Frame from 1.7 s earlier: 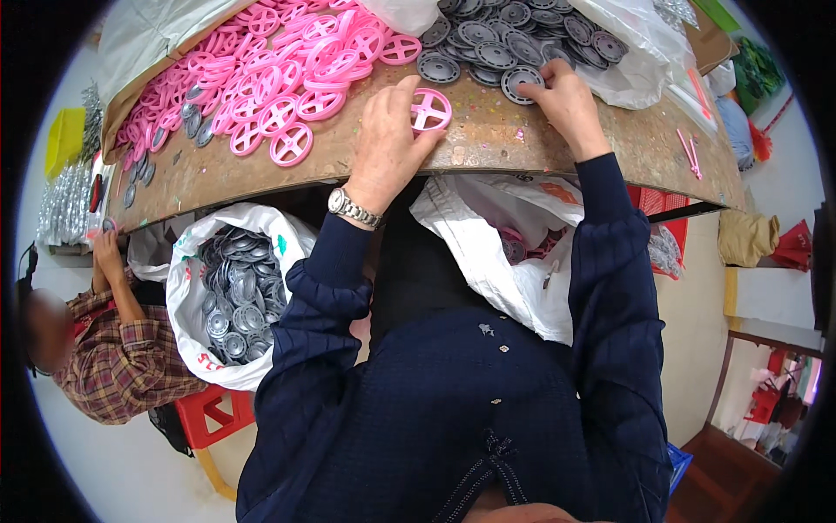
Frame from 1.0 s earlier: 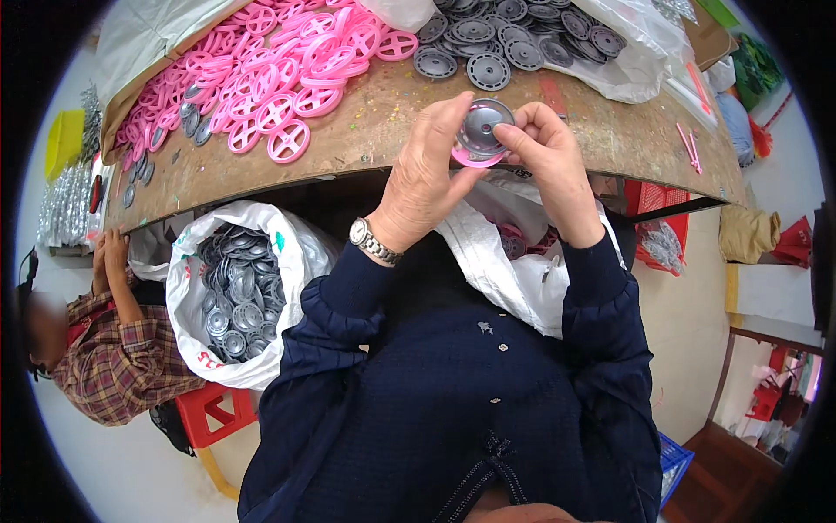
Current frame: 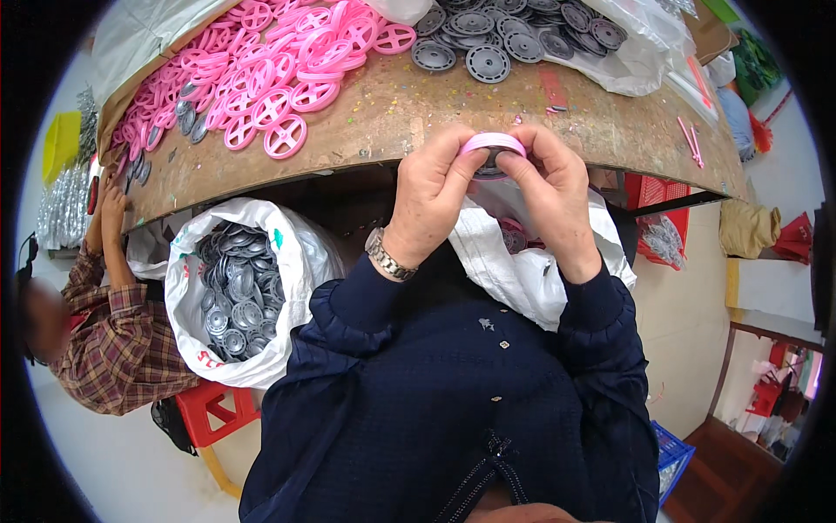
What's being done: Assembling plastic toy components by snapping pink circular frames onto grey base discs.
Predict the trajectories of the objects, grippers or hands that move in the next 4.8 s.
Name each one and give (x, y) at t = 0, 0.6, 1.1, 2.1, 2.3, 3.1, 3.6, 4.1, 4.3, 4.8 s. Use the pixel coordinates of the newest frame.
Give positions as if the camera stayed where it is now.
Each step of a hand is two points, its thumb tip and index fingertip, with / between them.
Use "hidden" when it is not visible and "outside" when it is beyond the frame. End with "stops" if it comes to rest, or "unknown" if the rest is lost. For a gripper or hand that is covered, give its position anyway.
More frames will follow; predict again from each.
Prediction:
pink wheel frame: (492, 152) (502, 163) (538, 228) hidden hidden hidden hidden hidden hidden hidden
grey plastic disc: (492, 161) (502, 166) (536, 234) hidden hidden hidden hidden hidden hidden hidden
pink wheel frame: hidden hidden hidden hidden hidden (396, 76) (448, 110) (472, 125) (481, 133) (481, 151)
grey plastic disc: (487, 63) (487, 63) (487, 63) (507, 65) (504, 68) (508, 77) (493, 102) (480, 128) (481, 133) (481, 159)
left hand: (481, 155)/(484, 143) (496, 181)/(495, 149) (506, 130)/(492, 92) (455, 79)/(445, 58) (378, 57)/(361, 39) (370, 82)/(377, 77) (423, 122)/(427, 113) (442, 128)/(453, 116) (455, 138)/(465, 119) (469, 154)/(475, 141)
right hand: (503, 157)/(500, 144) (501, 167)/(499, 155) (546, 230)/(549, 212) (502, 73)/(528, 52) (495, 72)/(522, 51) (527, 78)/(519, 79) (518, 101)/(503, 99) (499, 122)/(500, 107) (497, 129)/(494, 104) (494, 154)/(491, 134)

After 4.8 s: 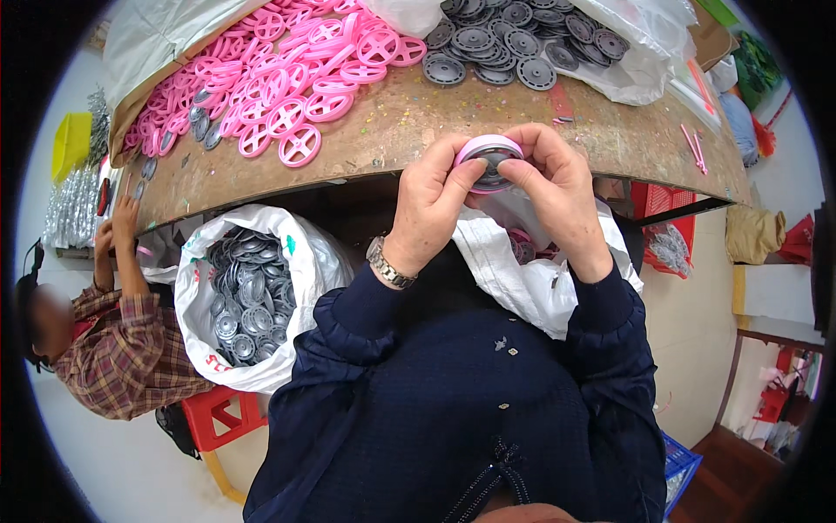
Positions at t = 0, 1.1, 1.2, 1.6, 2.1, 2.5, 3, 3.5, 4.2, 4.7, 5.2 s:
pink wheel frame: (490, 161) (494, 167) (494, 170) (495, 179) (498, 169) (518, 178) (532, 248) hidden hidden hidden hidden
grey plastic disc: (491, 167) (496, 179) (496, 176) (497, 187) (500, 173) (520, 185) hidden hidden hidden hidden hidden
pink wheel frame: hidden hidden hidden hidden hidden hidden hidden (373, 70) (430, 116) (433, 120) (450, 120)
grey plastic disc: (536, 73) (536, 73) (536, 73) (536, 73) (536, 73) (536, 73) (536, 73) (536, 73) (532, 73) (538, 67) (503, 106)
left hand: (479, 163)/(485, 150) (487, 165)/(492, 161) (485, 161)/(491, 161) (488, 158)/(492, 165) (493, 185)/(491, 160) (513, 200)/(509, 168) (388, 86)/(368, 65) (362, 78)/(362, 70) (416, 113)/(423, 104) (420, 117)/(429, 112) (438, 120)/(445, 113)
right hand: (503, 164)/(500, 144) (504, 173)/(505, 161) (506, 165)/(504, 159) (507, 168)/(504, 158) (508, 180)/(502, 152) (527, 195)/(522, 164) (575, 249)/(575, 227) (552, 192)/(549, 172) (521, 84)/(536, 64) (528, 73)/(546, 65) (516, 110)/(513, 101)

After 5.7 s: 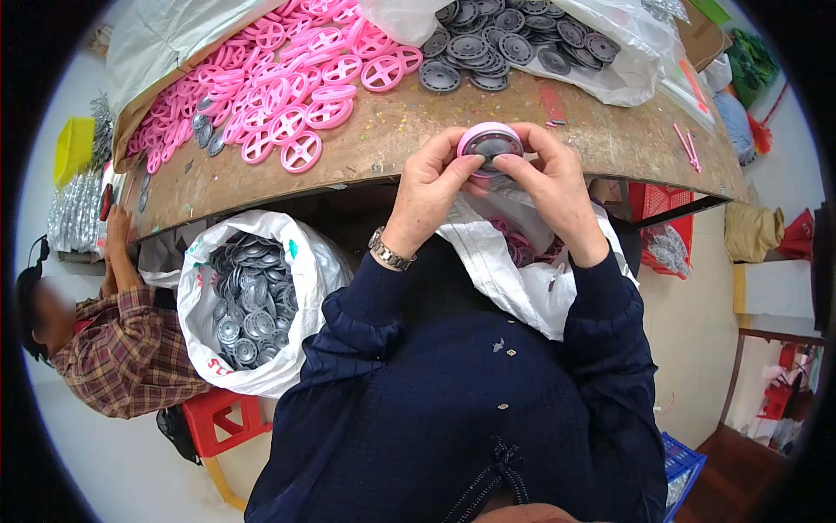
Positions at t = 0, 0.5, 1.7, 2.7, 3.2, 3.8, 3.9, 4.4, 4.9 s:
pink wheel frame: (490, 146) (497, 165) (537, 211) hidden hidden hidden hidden hidden hidden
grey plastic disc: (491, 153) (497, 175) (535, 214) hidden hidden hidden hidden hidden hidden
pink wheel frame: (383, 73) (383, 73) (383, 73) (477, 129) (457, 128) (455, 126) (453, 124) (466, 127) (485, 139)
grey plastic disc: (554, 60) (554, 60) (554, 60) (554, 60) (554, 60) (554, 58) (558, 57) (508, 119) (500, 142)
left hand: (474, 157)/(480, 139) (484, 165)/(492, 161) (478, 147)/(462, 111) (449, 147)/(458, 132) (452, 129)/(453, 113) (447, 127)/(448, 113) (446, 123)/(449, 111) (457, 124)/(459, 115) (480, 147)/(481, 129)
right hand: (500, 157)/(500, 135) (506, 177)/(502, 160) (542, 204)/(547, 202) (507, 116)/(500, 117) (512, 88)/(513, 84) (547, 62)/(564, 62) (555, 58)/(568, 59) (519, 123)/(524, 123) (517, 144)/(528, 145)

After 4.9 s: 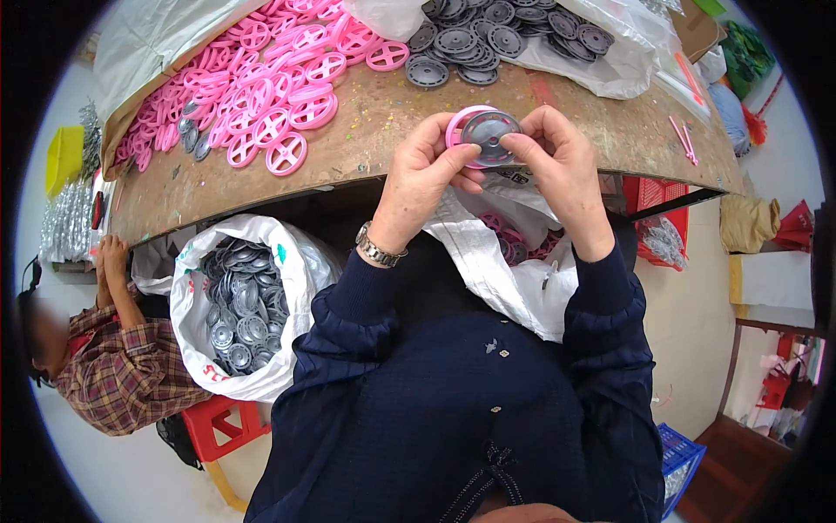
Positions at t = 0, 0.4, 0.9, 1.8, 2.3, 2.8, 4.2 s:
pink wheel frame: (475, 135) (490, 147) (495, 165) (512, 182) (532, 246) hidden hidden
grey plastic disc: (491, 137) (491, 152) (494, 175) (509, 187) hidden hidden hidden
pink wheel frame: (387, 55) (387, 55) (387, 55) (387, 55) (387, 55) (387, 55) (406, 76)
grey plastic disc: (426, 72) (426, 72) (426, 72) (426, 72) (426, 72) (430, 67) (506, 135)
left hand: (470, 143)/(472, 124) (480, 157)/(484, 136) (486, 159)/(488, 158) (501, 200)/(507, 153) (463, 89)/(437, 55) (431, 84)/(415, 67) (384, 89)/(389, 81)
right hand: (509, 139)/(520, 140) (505, 151)/(503, 136) (503, 171)/(501, 160) (514, 177)/(509, 177) (541, 242)/(551, 233) (534, 194)/(534, 188) (522, 133)/(519, 138)

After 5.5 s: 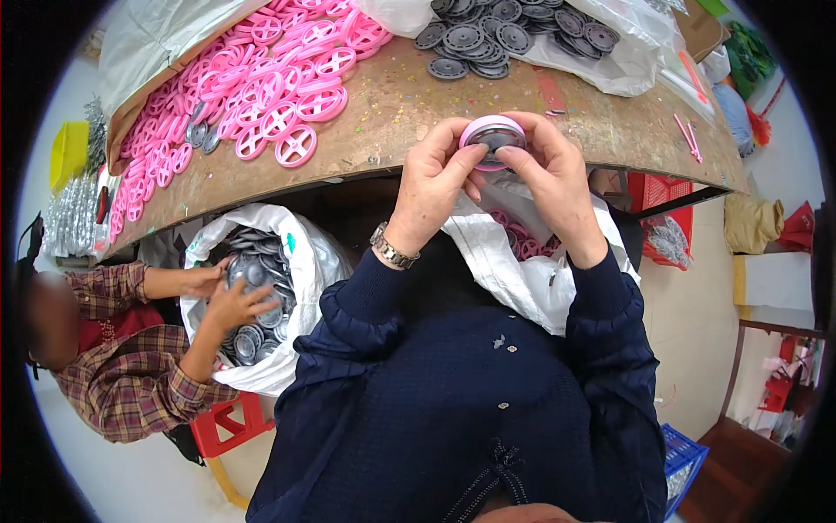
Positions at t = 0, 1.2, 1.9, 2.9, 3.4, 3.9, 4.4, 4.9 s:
pink wheel frame: (492, 141) (518, 169) hidden hidden hidden hidden hidden hidden
grey plastic disc: (492, 148) (518, 172) hidden hidden hidden hidden hidden hidden
pink wheel frame: hidden hidden hidden (414, 117) (398, 126) (375, 111) (402, 121) (442, 134)
grey plastic disc: (448, 68) (448, 68) (448, 68) (448, 68) (448, 68) (443, 64) (449, 72) (445, 139)
left hand: (481, 146)/(485, 133) (510, 188)/(506, 157) (326, 114)/(314, 97) (409, 145)/(407, 136) (397, 128)/(388, 106) (363, 110)/(360, 95) (392, 122)/(390, 107) (437, 145)/(435, 118)
right hand: (507, 148)/(504, 122) (525, 180)/(520, 155) (552, 241)/(550, 220) (427, 113)/(429, 107) (430, 107)/(426, 105) (446, 77)/(452, 69) (473, 65)/(471, 65) (476, 124)/(480, 117)

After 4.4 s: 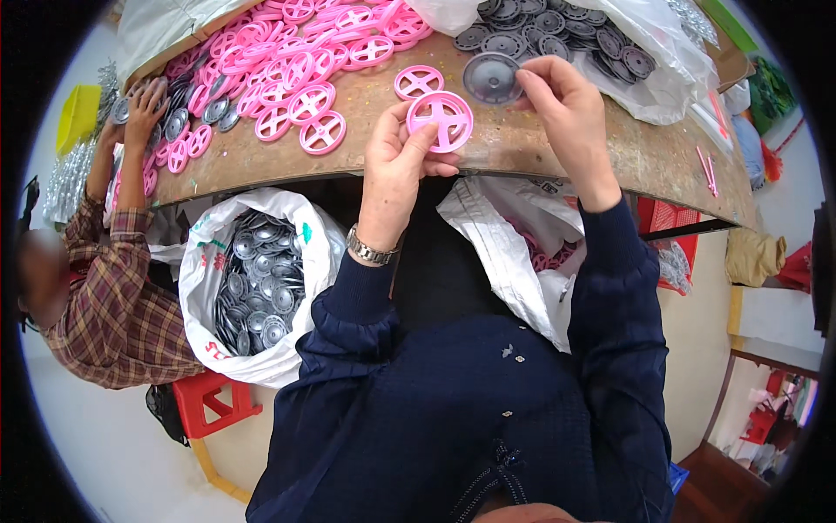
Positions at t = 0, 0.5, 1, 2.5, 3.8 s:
pink wheel frame: (439, 122) (480, 141) (509, 169) (552, 213) hidden
grey plastic disc: (492, 78) (483, 147) (509, 179) (552, 218) hidden
left hand: (429, 122)/(427, 105) (475, 151)/(474, 123) (499, 169)/(504, 160) (527, 214)/(530, 158) (464, 142)/(424, 70)
right hand: (518, 76)/(515, 74) (515, 136)/(519, 128) (524, 163)/(521, 156) (565, 229)/(559, 200) (506, 45)/(508, 36)

